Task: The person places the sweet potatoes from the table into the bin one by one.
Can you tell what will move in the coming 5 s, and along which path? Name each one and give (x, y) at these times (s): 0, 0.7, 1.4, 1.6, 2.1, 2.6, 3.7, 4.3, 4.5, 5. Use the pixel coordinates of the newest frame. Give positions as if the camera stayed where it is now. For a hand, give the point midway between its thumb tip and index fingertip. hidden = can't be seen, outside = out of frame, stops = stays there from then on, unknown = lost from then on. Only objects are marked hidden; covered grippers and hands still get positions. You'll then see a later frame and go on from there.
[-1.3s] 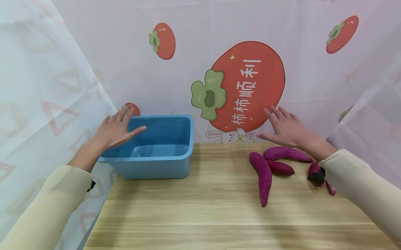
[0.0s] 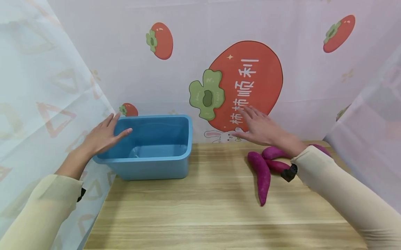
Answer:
blue plastic bin: (148, 148) (148, 148) (148, 148) (148, 148) (148, 148) (150, 147) (163, 147) (176, 146) (180, 146) (188, 146)
left hand: (122, 122) (120, 124) (118, 128) (117, 128) (116, 130) (117, 131) (133, 133) (144, 133) (148, 132) (158, 131)
right hand: (236, 121) (216, 122) (199, 131) (196, 133) (189, 137) (185, 140) (200, 139) unknown

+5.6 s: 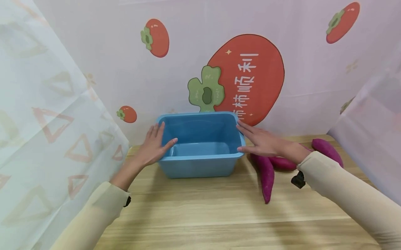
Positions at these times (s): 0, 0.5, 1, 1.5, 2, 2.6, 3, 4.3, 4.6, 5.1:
blue plastic bin: (200, 144) (208, 145) stops
right hand: (238, 138) (247, 138) (250, 137) (251, 137) (251, 138) (253, 138) (259, 139) (267, 159) (264, 162) (261, 162)

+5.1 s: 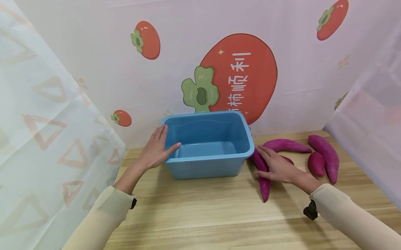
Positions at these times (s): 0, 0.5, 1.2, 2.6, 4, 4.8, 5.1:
long purple sweet potato: (263, 169) (263, 169) (263, 169) (262, 167) (273, 156) (277, 146) (278, 144)
right hand: (257, 161) (257, 161) (257, 159) (258, 158) (268, 145) (271, 134) (271, 131)

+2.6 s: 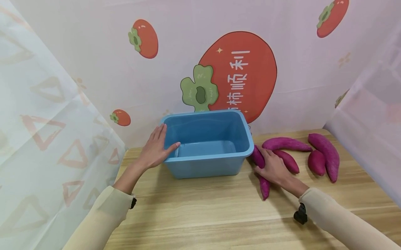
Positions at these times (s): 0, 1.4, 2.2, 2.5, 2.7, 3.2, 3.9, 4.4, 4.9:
long purple sweet potato: (261, 167) (273, 155) (277, 145) (278, 142) (278, 137) (275, 131) (265, 123) (254, 120) (247, 120)
right hand: (258, 157) (268, 144) (270, 133) (271, 130) (271, 126) (266, 117) (253, 111) (241, 112) (232, 112)

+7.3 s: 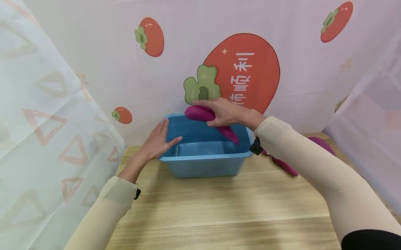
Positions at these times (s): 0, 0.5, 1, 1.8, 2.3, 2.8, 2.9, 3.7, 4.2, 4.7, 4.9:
long purple sweet potato: (215, 120) (213, 135) (211, 150) stops
right hand: (200, 115) (199, 112) (204, 113) (212, 115) (220, 117) (228, 118) (230, 118) (245, 122) (251, 126) (257, 132) (258, 136)

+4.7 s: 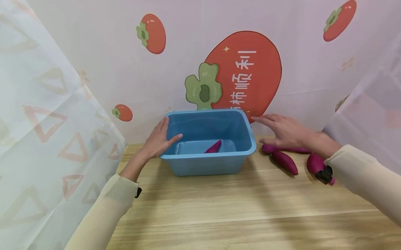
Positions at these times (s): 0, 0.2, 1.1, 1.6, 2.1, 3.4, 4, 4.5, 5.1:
right hand: (258, 131) (259, 134) (270, 146) (274, 152) (276, 158) (280, 167) (280, 168) stops

